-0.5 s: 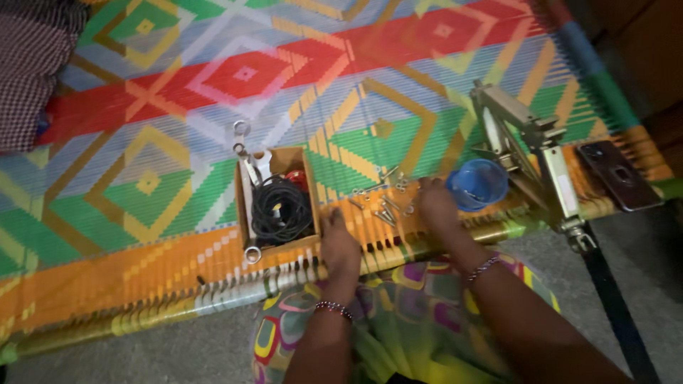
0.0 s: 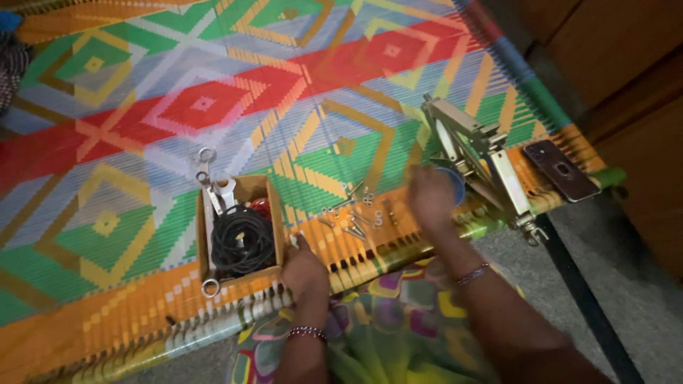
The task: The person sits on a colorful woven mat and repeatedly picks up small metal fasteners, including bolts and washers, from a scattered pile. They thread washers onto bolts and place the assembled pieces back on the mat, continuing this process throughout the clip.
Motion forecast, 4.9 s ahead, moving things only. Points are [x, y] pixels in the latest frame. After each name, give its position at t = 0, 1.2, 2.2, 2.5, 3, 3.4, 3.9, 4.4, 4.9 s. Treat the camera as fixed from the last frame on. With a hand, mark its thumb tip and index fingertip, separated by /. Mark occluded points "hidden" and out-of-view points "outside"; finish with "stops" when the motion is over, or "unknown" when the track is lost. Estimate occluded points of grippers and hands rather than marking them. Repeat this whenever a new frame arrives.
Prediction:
blue plastic container: [450, 187] [434, 178] [439, 182] stops
thick metal bolt: hidden hidden hidden [431, 155] [391, 197] [394, 199] [398, 201] stops
left hand: [306, 256]/[297, 235] [323, 234]/[315, 223] [319, 235]/[313, 225] [318, 232]/[312, 225] [320, 232]/[314, 225] [321, 233]/[316, 224] [316, 237]/[314, 227] [323, 231]/[318, 218] [323, 260]/[312, 245]
right hand: [415, 184]/[419, 169] [452, 168]/[459, 162] [432, 183]/[432, 177] [429, 167]/[433, 155] [387, 200]/[400, 197] [389, 204]/[388, 191] [393, 201]/[395, 193] [368, 233]/[364, 220] [374, 199]/[369, 192]

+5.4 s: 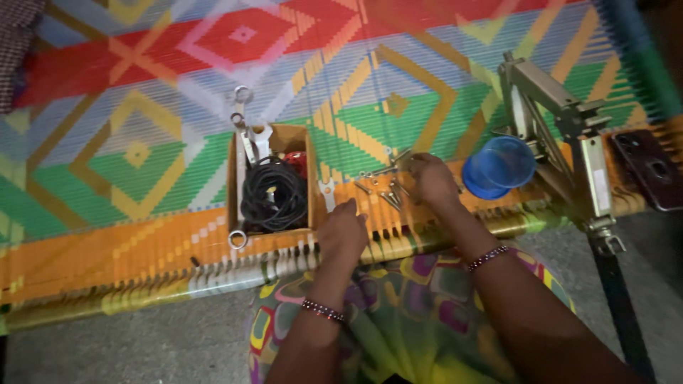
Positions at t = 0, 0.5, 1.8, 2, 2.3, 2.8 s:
left hand: [364, 216]/[352, 200] [359, 210]/[351, 199] [335, 256]/[338, 239] [292, 334]/[293, 315] outside/[251, 377] outside
right hand: [402, 183]/[410, 169] [377, 205]/[371, 195] [416, 192]/[408, 184] [413, 211]/[402, 202] [465, 265]/[459, 249] outside

